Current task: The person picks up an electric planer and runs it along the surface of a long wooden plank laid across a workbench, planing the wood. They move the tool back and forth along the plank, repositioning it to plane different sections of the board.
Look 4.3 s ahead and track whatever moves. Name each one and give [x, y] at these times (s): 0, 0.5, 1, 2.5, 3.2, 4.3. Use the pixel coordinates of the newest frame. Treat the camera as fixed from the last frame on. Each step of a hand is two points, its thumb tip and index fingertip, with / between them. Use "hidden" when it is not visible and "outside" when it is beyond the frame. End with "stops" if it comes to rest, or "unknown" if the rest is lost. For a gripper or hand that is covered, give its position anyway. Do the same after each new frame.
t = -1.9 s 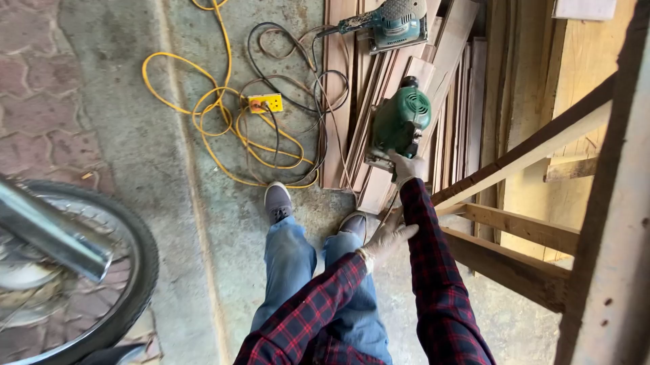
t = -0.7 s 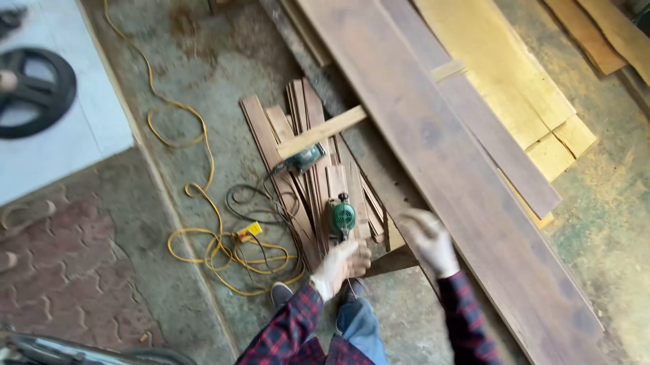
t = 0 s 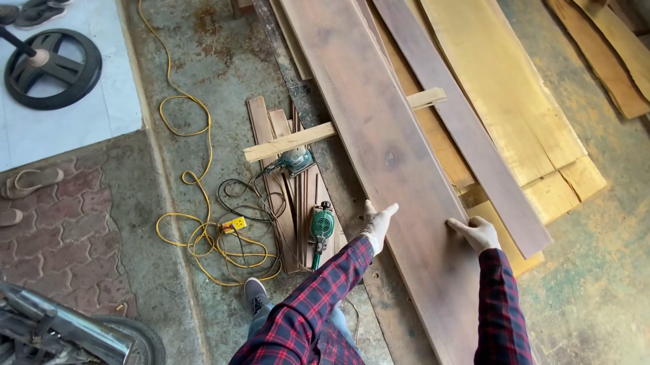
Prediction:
long wide reddish-brown plank: [388, 152] [410, 153] [384, 139] [399, 134] [405, 126] [399, 116]
left hand: [398, 204]/[368, 201] [406, 205]/[380, 200] [382, 166]/[376, 167] [376, 200]/[370, 194] [378, 186]/[369, 181] [374, 168]/[352, 162]
right hand: [449, 222]/[462, 231] [473, 225]/[498, 227] [443, 241]/[470, 252] [517, 301]/[514, 320] [512, 287]/[510, 300] [519, 337]/[522, 348]

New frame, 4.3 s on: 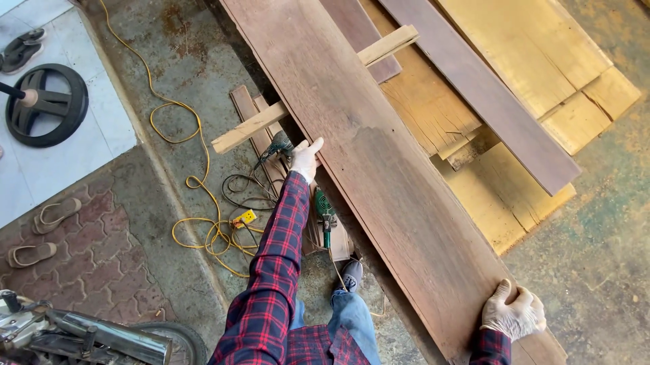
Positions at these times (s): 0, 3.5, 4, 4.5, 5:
long wide reddish-brown plank: [320, 81] [306, 99] [298, 96] [258, 112] [313, 27]
left hand: [322, 140]/[308, 140] [367, 232]/[361, 226] [359, 240]/[355, 237] [311, 251]/[315, 252] [216, 252]/[228, 249]

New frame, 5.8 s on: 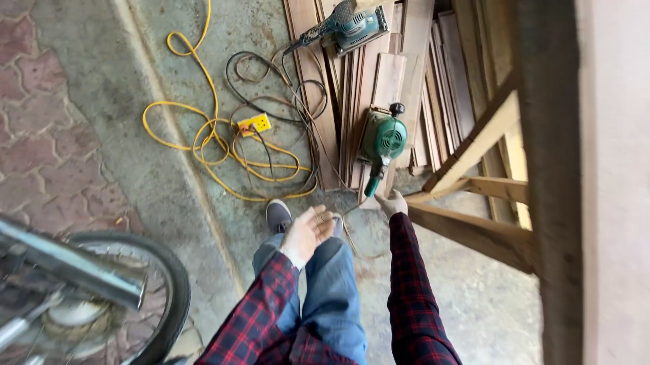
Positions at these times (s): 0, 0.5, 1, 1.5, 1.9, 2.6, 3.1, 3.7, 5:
green electric planer: [384, 138] [432, 148] [399, 196] [404, 233] [421, 67] outside outside outside outside
left hand: [310, 209]/[321, 210] [323, 195]/[336, 196] [299, 205]/[314, 206] [244, 171]/[261, 171] outside outside outside outside outside
right hand: [375, 194]/[388, 189] [405, 172]/[418, 163] [405, 210]/[407, 203] [416, 269]/[420, 260] [472, 131]/[484, 96] outside outside outside outside

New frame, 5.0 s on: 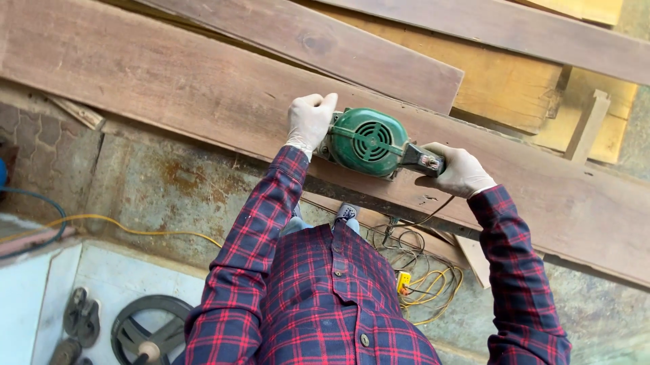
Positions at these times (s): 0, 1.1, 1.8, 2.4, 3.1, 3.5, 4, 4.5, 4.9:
green electric planer: [368, 143] [429, 148] [502, 176] [553, 194] [519, 165] [490, 159] [434, 133] [345, 86] [268, 61]
left hand: [330, 95]/[326, 116] [422, 90]/[411, 101] [527, 121]/[509, 125] [590, 150]/[581, 147] [554, 118]/[546, 115] [519, 107]/[511, 107] [439, 79]/[434, 81] [325, 32]/[321, 39] [239, 2]/[240, 13]
right hand: [417, 187]/[417, 152] [451, 206]/[460, 190] [487, 237]/[500, 223] [512, 244]/[521, 244] [482, 223]/[493, 221] [460, 220]/[473, 217] [436, 197]/[447, 185] [375, 149]/[379, 124] [305, 124]/[310, 102]

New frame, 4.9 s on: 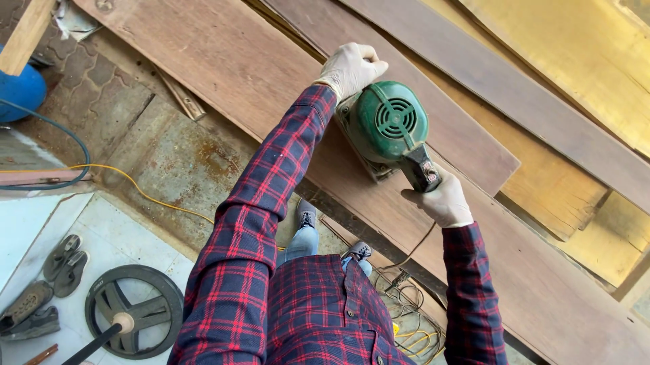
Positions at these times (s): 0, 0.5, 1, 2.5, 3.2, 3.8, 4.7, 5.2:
green electric planer: [387, 125] [331, 96] [347, 131] [557, 309] [614, 338] [594, 316] [452, 225] [393, 185]
left hand: [382, 66]/[375, 72] [315, 34]/[311, 46] [328, 71]/[320, 84] [566, 270]/[547, 266] [627, 307]/[604, 297] [601, 275]/[586, 268] [439, 175]/[430, 177] [371, 133]/[367, 139]
right hand: [403, 194]/[410, 172] [359, 167]/[368, 148] [382, 199]/[392, 175] [565, 357]/[581, 349] outside/[630, 360] [597, 360]/[614, 346] [468, 281]/[486, 263] [419, 238]/[436, 219]

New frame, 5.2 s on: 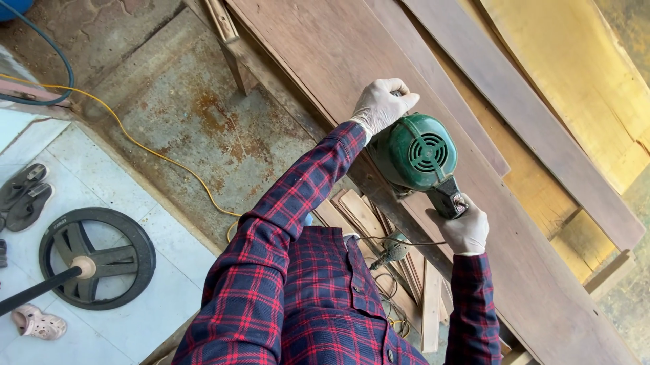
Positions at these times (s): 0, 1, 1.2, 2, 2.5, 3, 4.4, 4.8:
green electric planer: [418, 154] [369, 91] [357, 81] [299, 1] outside [356, 43] [458, 149] [428, 106]
left hand: [416, 96]/[407, 103] [362, 27]/[356, 35] [351, 14]/[345, 23] outside outside outside [468, 94]/[457, 100] [436, 46]/[424, 55]
right hand: [428, 212]/[446, 197] [384, 154]/[404, 139] [372, 145]/[393, 131] [322, 72]/[340, 60] [316, 57]/[332, 38] [369, 107]/[387, 95] [458, 204]/[472, 197] [429, 164]/[443, 154]

